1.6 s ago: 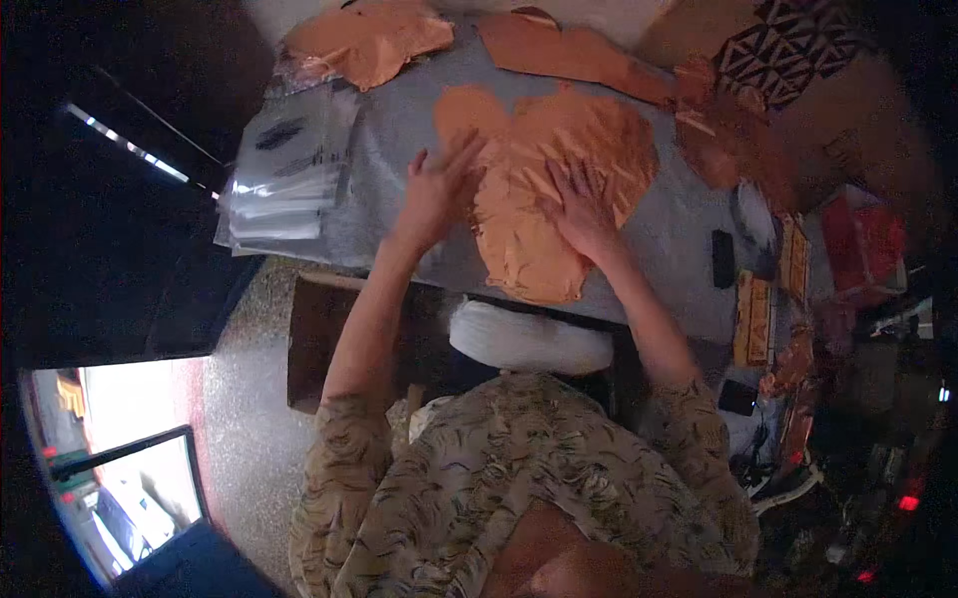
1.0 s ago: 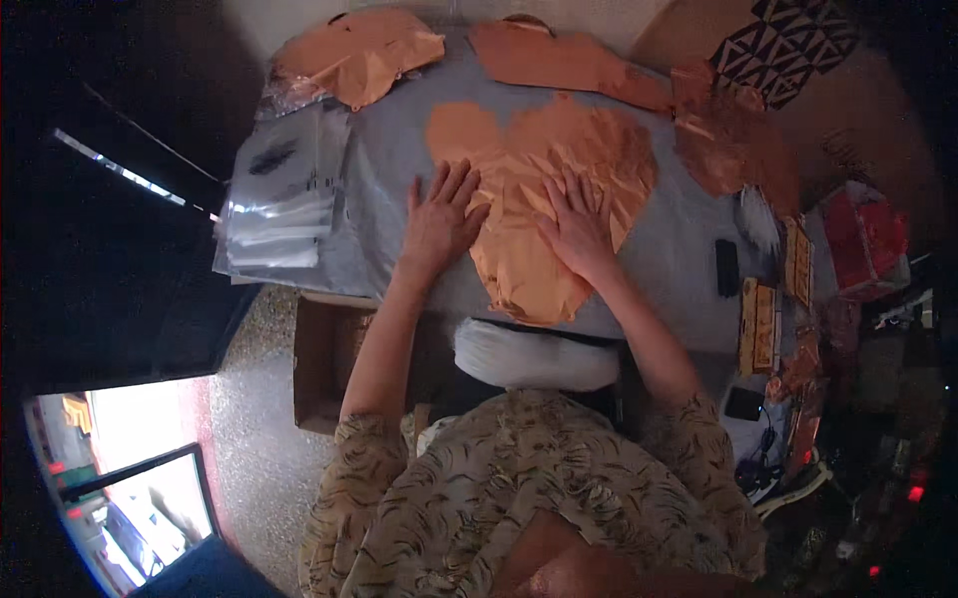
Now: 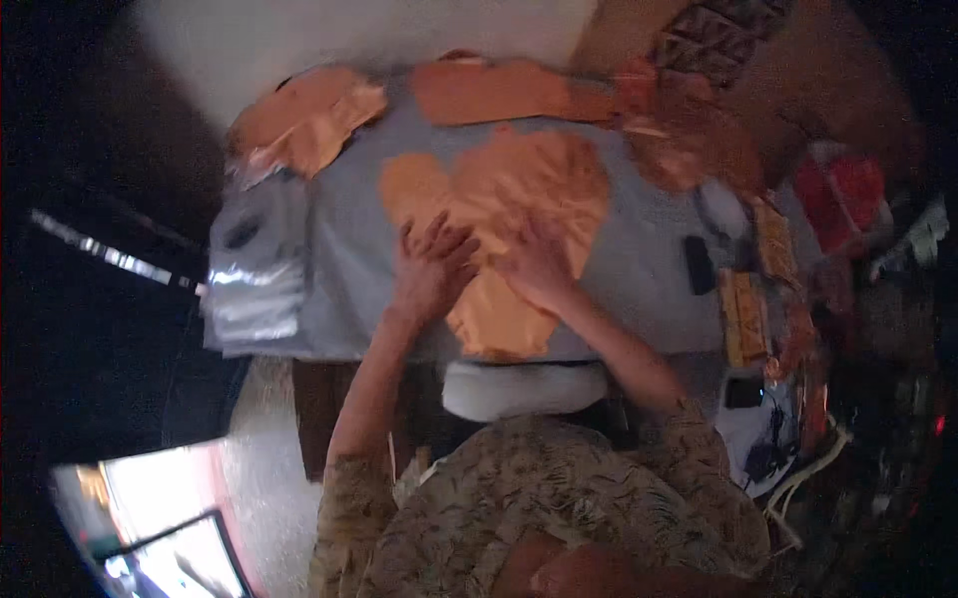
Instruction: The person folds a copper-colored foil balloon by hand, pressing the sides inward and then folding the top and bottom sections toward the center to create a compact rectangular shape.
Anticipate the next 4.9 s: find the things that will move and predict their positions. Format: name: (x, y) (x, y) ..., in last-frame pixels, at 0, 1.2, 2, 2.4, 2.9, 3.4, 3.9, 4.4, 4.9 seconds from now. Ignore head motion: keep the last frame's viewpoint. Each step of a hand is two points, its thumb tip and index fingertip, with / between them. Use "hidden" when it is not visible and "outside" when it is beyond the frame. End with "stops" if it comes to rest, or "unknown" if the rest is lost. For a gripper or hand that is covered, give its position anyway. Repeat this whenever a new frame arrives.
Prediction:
copper foil balloon: (501, 91) (501, 91) (495, 92) (494, 92) (504, 83) outside (442, 84) (476, 124) (519, 188)
left hand: (476, 272)/(480, 242) (620, 208)/(631, 198) (516, 132)/(517, 123) (523, 100)/(518, 106) (480, 37)/(470, 41) outside (424, 25)/(435, 35) (412, 182)/(401, 170) (415, 128)/(423, 113)
right hand: (489, 261)/(496, 215) (661, 233)/(658, 208) (594, 139)/(597, 111) (584, 103)/(591, 79) (544, 129)/(553, 115) (556, 119)/(564, 104) (538, 51)/(518, 53) (520, 39)/(502, 40) (575, 337)/(565, 317)

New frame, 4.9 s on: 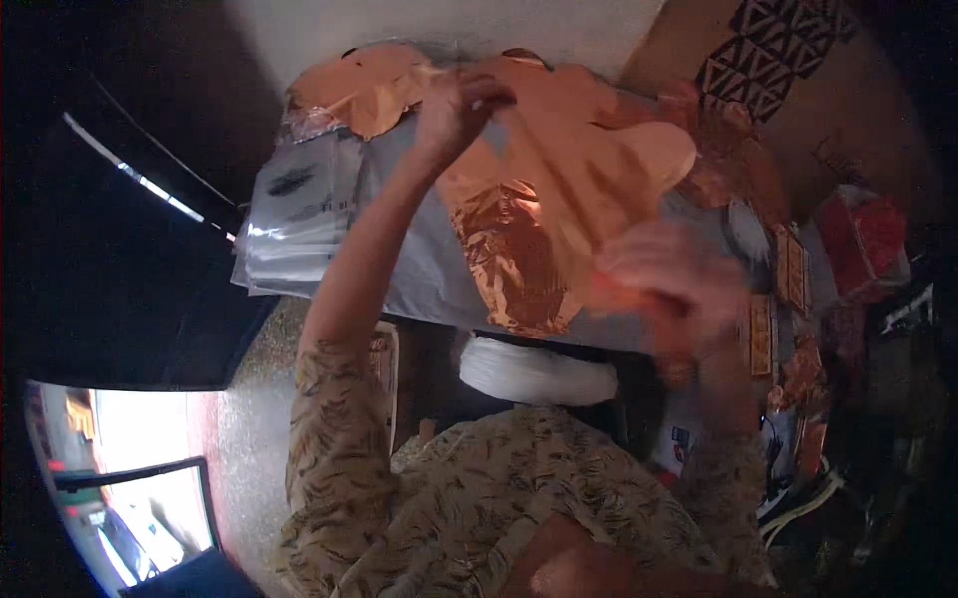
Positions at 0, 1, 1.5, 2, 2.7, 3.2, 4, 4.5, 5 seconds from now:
copper foil balloon: (584, 172) (560, 234) (554, 231) (555, 228) (555, 228) (554, 230) (554, 225) stops
left hand: (496, 103)/(505, 91) (519, 194)/(514, 180) (515, 186)/(515, 178) (507, 189)/(509, 182) (497, 258)/(497, 245) (500, 277)/(503, 264) (496, 278)/(498, 265) (507, 234)/(508, 215) (519, 232)/(519, 212)
right hand: (626, 291)/(619, 272) (573, 308)/(566, 256) (555, 245)/(557, 208) (542, 243)/(547, 206) stops

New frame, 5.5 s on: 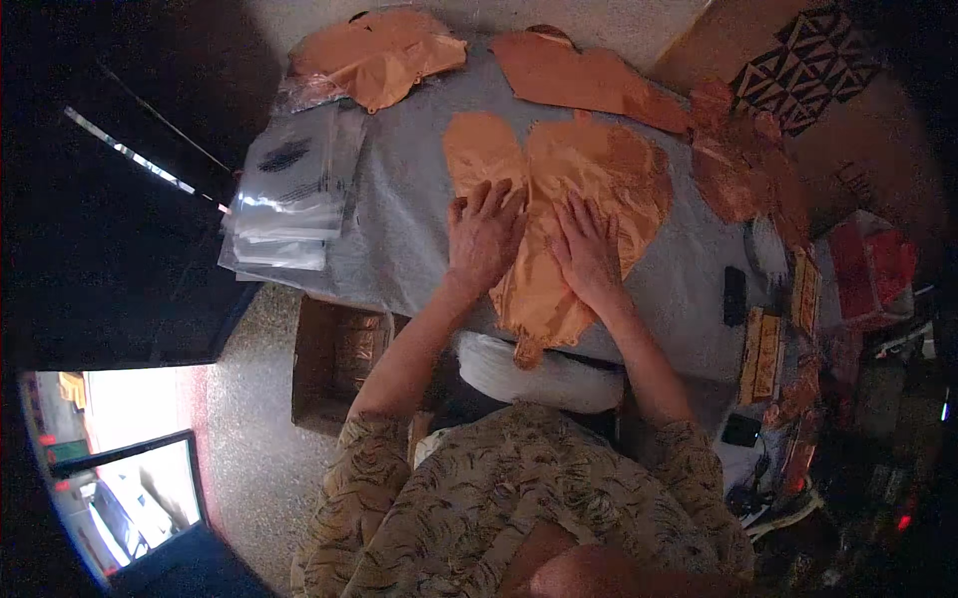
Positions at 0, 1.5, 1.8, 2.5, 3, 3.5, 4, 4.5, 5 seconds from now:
copper foil balloon: (486, 157) (479, 178) (507, 167) hidden hidden hidden hidden hidden hidden
left hand: (520, 216)/(519, 190) (487, 221)/(463, 227) (518, 181)/(501, 158) (528, 200)/(531, 171) (528, 207)/(537, 175) (531, 206)/(547, 177) (544, 235)/(551, 178) (544, 244)/(546, 171) (537, 245)/(540, 171)
right hand: (554, 237)/(561, 203) (542, 240)/(550, 203) (547, 239)/(557, 202) (548, 242)/(561, 218) (549, 241)/(563, 218) (526, 295)/(525, 264) (518, 342)/(504, 314) (518, 340)/(498, 308) (554, 223)/(559, 189)

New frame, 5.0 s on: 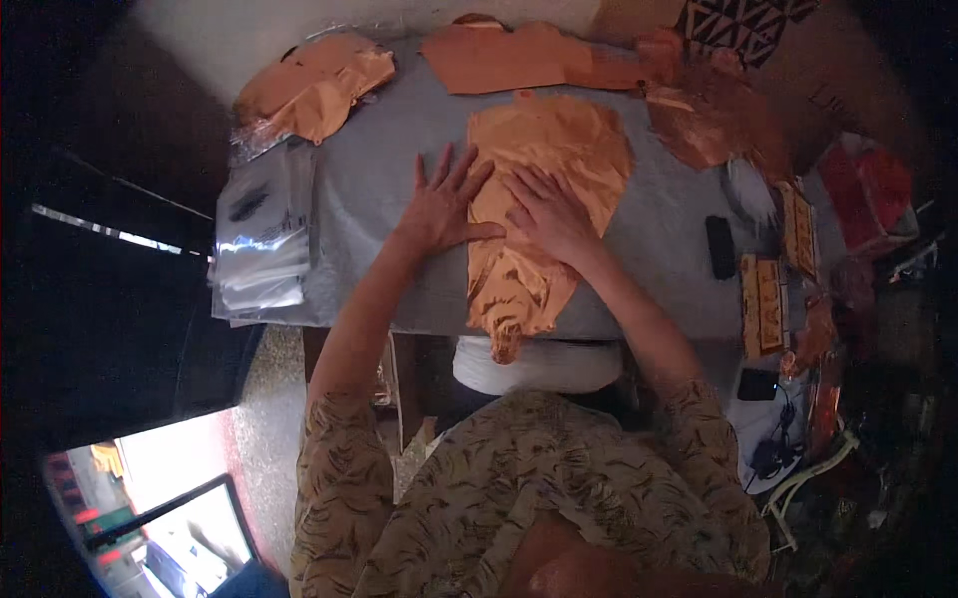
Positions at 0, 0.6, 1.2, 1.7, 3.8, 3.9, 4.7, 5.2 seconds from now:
left hand: (498, 237)/(486, 162) (486, 296)/(471, 223) (515, 268)/(494, 209) (512, 181)/(523, 148) (533, 183)/(540, 157) stops
right hand: (510, 212)/(508, 177) (510, 215)/(507, 180) (505, 221)/(506, 184) (505, 219)/(509, 183) (586, 152)/(580, 126) (592, 160)/(581, 131) (571, 184)/(554, 149) (576, 185)/(552, 148)

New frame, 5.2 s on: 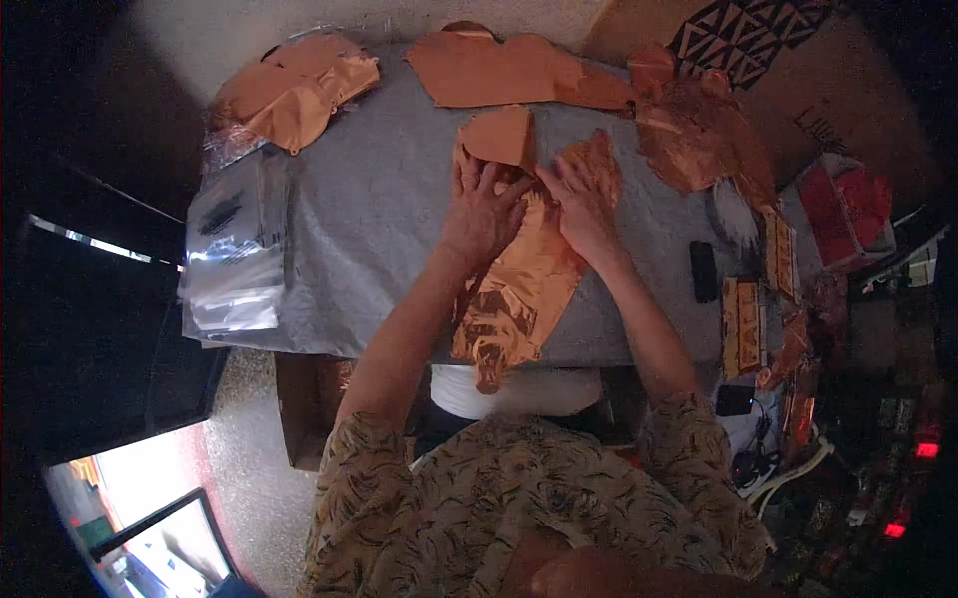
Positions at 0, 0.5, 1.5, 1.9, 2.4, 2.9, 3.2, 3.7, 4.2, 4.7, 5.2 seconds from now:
left hand: (521, 204)/(526, 180) (525, 201)/(530, 178) (526, 206)/(531, 185) (525, 207)/(532, 188) (524, 204)/(529, 180) (489, 188)/(497, 148) (516, 212)/(525, 178) (514, 211)/(519, 178) (515, 205)/(524, 176) (483, 220)/(484, 180) (488, 226)/(492, 185)
right hand: (561, 205)/(539, 166) (550, 199)/(538, 169) (558, 200)/(532, 169) (559, 200)/(532, 168) (555, 201)/(531, 171) (546, 199)/(529, 172) (546, 203)/(530, 177) (543, 167)/(523, 138) (548, 191)/(534, 155) (534, 205)/(533, 173) (526, 208)/(529, 174)

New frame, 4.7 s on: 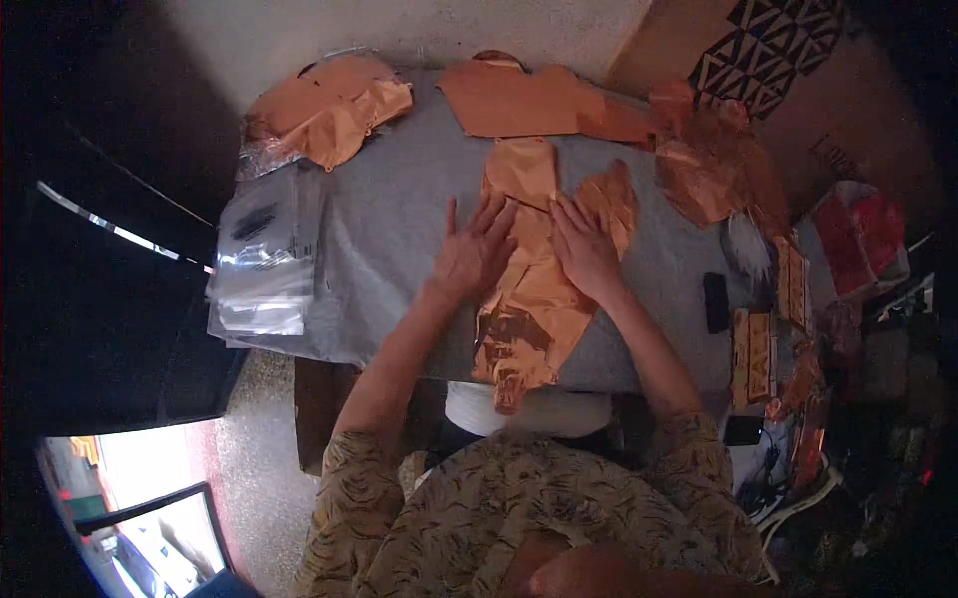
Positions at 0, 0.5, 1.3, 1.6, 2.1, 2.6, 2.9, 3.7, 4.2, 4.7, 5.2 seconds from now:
copper foil balloon: (539, 269) (538, 267) (532, 276) (537, 275) (543, 274) (542, 270) (520, 272) stops
left hand: (507, 248)/(509, 209) (511, 253)/(517, 214) (533, 233)/(543, 199) (537, 230)/(541, 195) (541, 226)/(548, 192) (539, 230)/(552, 205) (531, 242)/(541, 211) (527, 235)/(538, 197) (532, 239)/(545, 206) stops
right hand: (556, 235)/(556, 204) (548, 237)/(552, 205) (537, 275)/(534, 237) (493, 360)/(475, 328) (620, 254)/(631, 249) (610, 207)/(621, 210) (546, 193)/(540, 187) (553, 255)/(560, 217) (554, 258)/(550, 219) (554, 244)/(551, 210) (545, 244)/(551, 213)

